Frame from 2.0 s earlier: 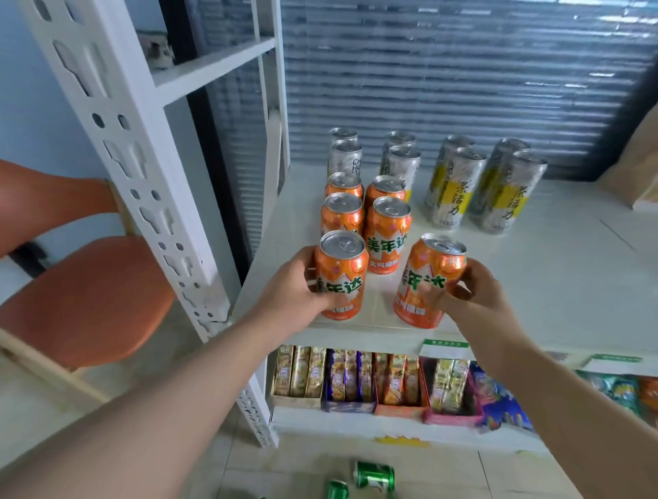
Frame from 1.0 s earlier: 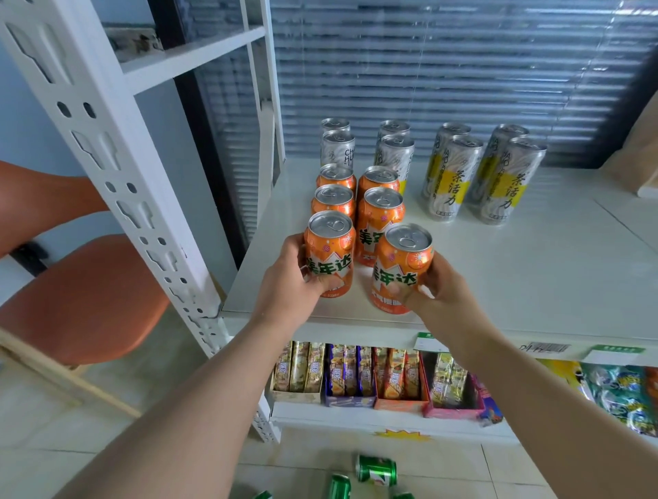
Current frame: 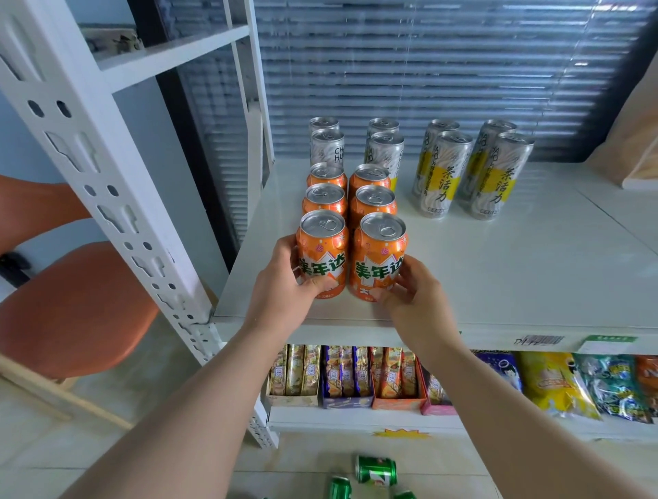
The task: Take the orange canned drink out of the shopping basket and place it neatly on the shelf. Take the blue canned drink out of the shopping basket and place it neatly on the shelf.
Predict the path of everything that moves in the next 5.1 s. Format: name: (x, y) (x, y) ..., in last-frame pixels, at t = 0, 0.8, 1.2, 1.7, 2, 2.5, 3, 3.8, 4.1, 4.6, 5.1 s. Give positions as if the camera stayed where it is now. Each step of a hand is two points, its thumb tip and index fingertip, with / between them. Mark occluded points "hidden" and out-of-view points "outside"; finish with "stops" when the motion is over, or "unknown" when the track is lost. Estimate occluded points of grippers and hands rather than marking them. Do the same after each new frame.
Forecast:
left hand: (335, 276)/(307, 237) (331, 285)/(279, 235) (370, 312)/(362, 313) outside outside outside outside outside outside outside outside
right hand: (373, 295)/(384, 258) (407, 268)/(404, 266) (546, 320)/(519, 322) outside outside outside outside outside outside outside outside

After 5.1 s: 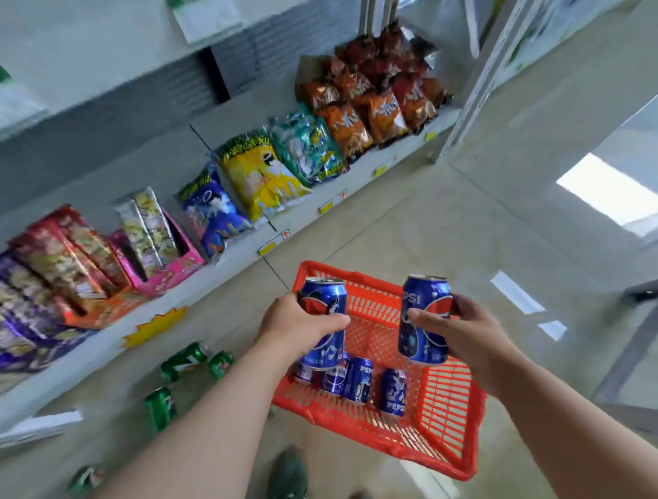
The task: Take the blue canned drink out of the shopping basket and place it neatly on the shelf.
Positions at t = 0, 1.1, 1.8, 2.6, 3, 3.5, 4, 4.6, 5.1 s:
blue Pepsi can: (323, 322) hidden outside outside outside outside hidden outside outside
blue Pepsi can: (425, 319) hidden outside outside outside outside outside outside outside

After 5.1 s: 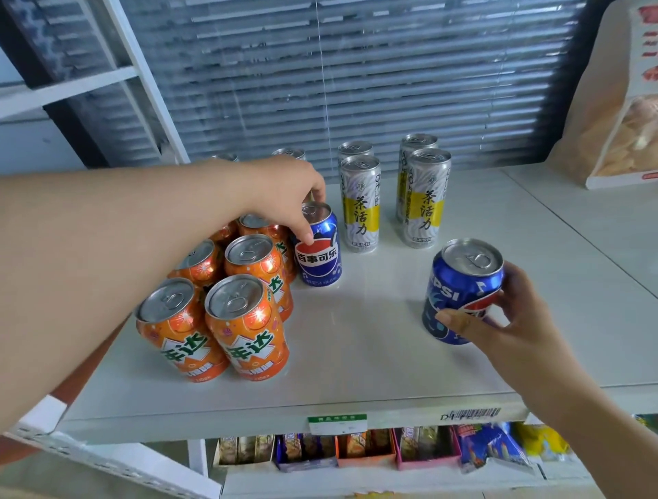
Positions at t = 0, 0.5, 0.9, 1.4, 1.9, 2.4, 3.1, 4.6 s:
blue Pepsi can: (463, 291) (398, 267) (374, 249) (362, 241) stops
left hand: (314, 239)/(323, 202) (312, 242)/(324, 203) (314, 240)/(325, 201) (316, 238)/(327, 197) (321, 238)/(327, 188) (649, 333)/(613, 323) outside outside
right hand: (440, 319)/(466, 267) (385, 304)/(413, 241) (367, 281)/(391, 239) (354, 271)/(380, 231) (390, 257)/(403, 244) outside outside outside

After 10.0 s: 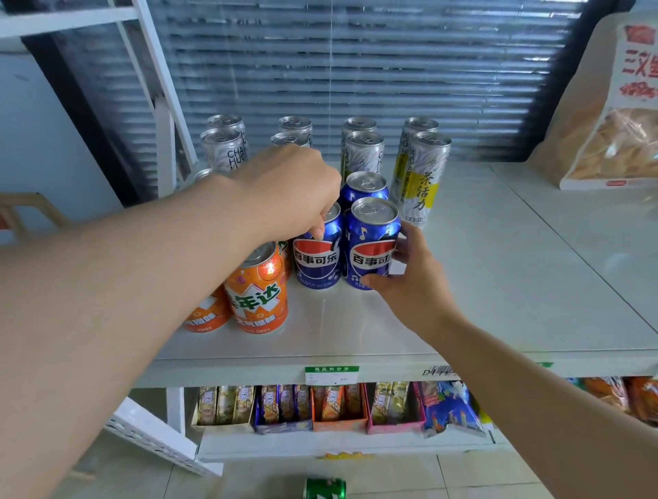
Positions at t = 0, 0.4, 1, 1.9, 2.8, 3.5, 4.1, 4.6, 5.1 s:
blue Pepsi can: (318, 248) (316, 248) (313, 244) hidden hidden hidden hidden (319, 228) (319, 228)
blue Pepsi can: hidden hidden hidden outside outside outside outside outside (373, 373)
blue Pepsi can: hidden hidden hidden outside outside outside outside hidden (575, 442)
left hand: (328, 226)/(317, 216) (328, 227)/(313, 217) (337, 215)/(324, 186) outside outside outside outside outside (403, 419)/(370, 272)
right hand: (366, 276)/(387, 223) (360, 275)/(389, 220) (377, 264)/(408, 223) outside outside outside outside unknown

